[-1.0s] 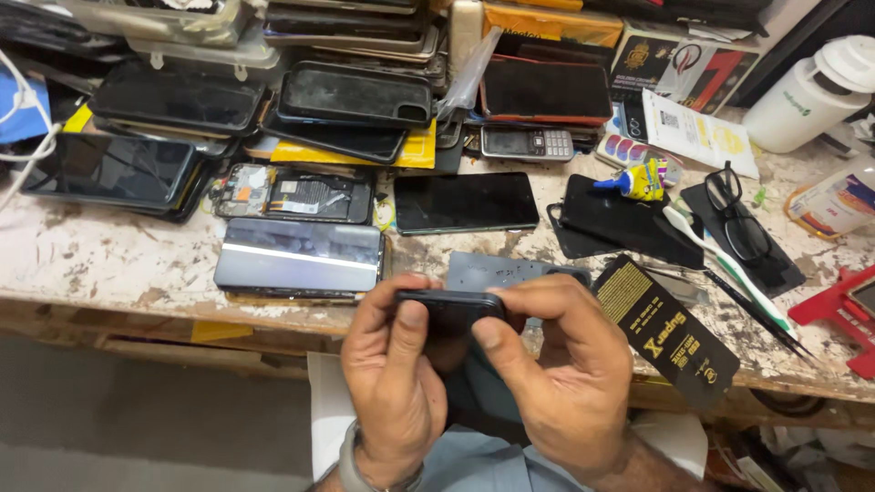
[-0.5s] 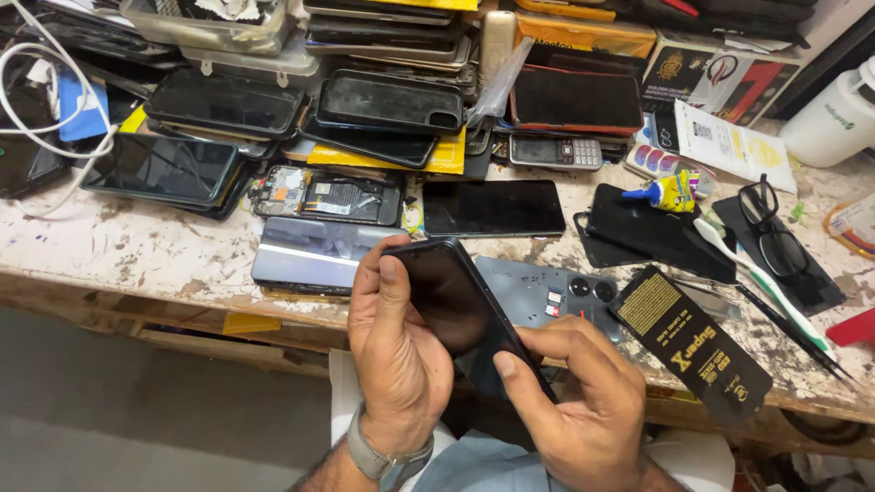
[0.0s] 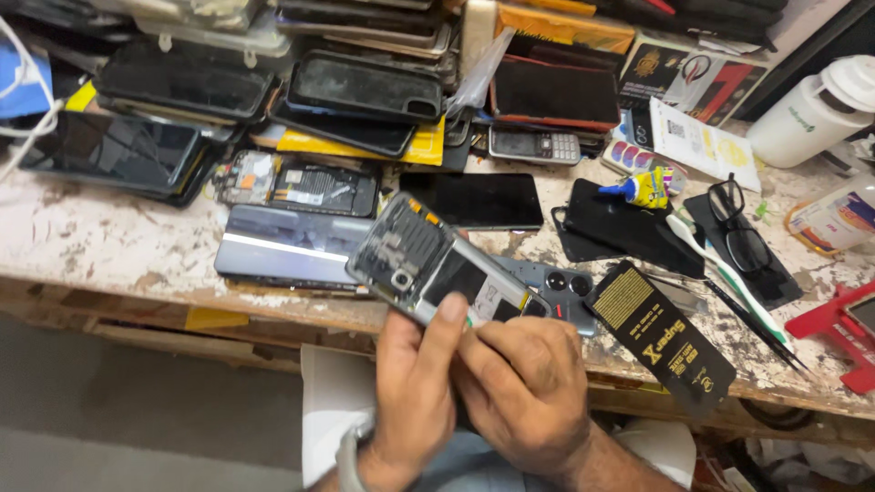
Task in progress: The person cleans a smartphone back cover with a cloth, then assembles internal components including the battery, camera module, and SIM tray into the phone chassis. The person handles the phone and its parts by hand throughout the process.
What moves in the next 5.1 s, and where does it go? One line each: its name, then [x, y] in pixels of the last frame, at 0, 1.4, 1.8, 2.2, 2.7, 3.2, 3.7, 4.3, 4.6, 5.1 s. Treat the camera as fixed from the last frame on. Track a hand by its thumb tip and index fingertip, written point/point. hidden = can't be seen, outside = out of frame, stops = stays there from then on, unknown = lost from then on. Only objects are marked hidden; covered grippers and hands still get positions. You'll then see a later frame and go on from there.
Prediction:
black smartphone without back cover: [444, 271] [436, 347] [446, 359] [474, 395] [443, 381] [402, 385] [433, 443] [421, 440] [410, 442] [410, 462]
small SIM tray with white cards: hidden [535, 292] [534, 293] [557, 281] [570, 289] [576, 286] [512, 340] [507, 368] [512, 378] [507, 381]
left hand: [451, 305]/[463, 279] [434, 335]/[437, 296] [448, 353]/[456, 308] [456, 423]/[474, 375] [436, 373]/[457, 330] [379, 331]/[438, 291] [457, 379]/[524, 427] [429, 397]/[503, 453] [378, 382]/[489, 471] [465, 443]/outside
right hand: [457, 349]/[463, 331] [530, 308]/[548, 287] [537, 299]/[542, 279] [561, 289]/[567, 267] [571, 295]/[585, 271] [583, 294]/[597, 269] [520, 353]/[534, 325] [516, 378]/[527, 348] [518, 393]/[532, 360] [513, 401]/[528, 361]

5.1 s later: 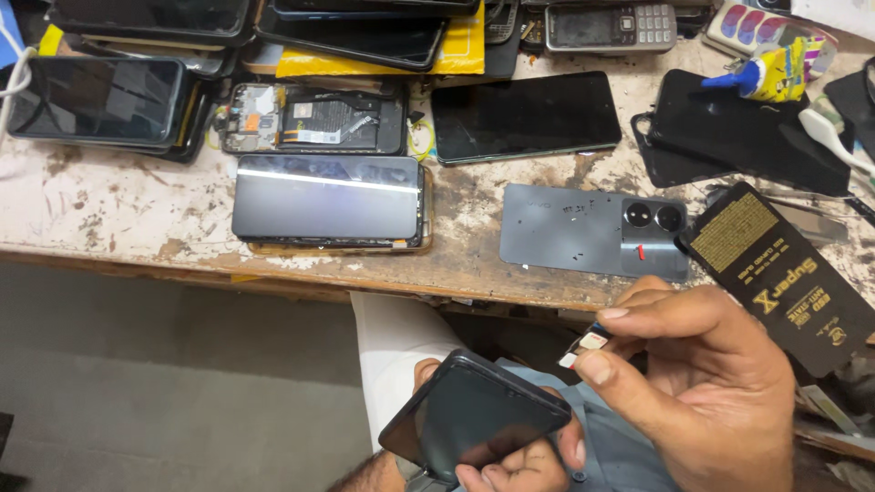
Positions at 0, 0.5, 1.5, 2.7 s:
black smartphone without back cover: [473, 418] [477, 415] [477, 410] [491, 399]
small SIM tray with white cards: [585, 346] [535, 339] [536, 327] [540, 305]
left hand: [534, 406]/[582, 467] [452, 365]/[511, 459] [453, 362]/[504, 453] [459, 341]/[513, 437]
right hand: [594, 370]/[616, 327] [544, 360]/[557, 321] [546, 345]/[556, 318] [558, 313]/[562, 297]

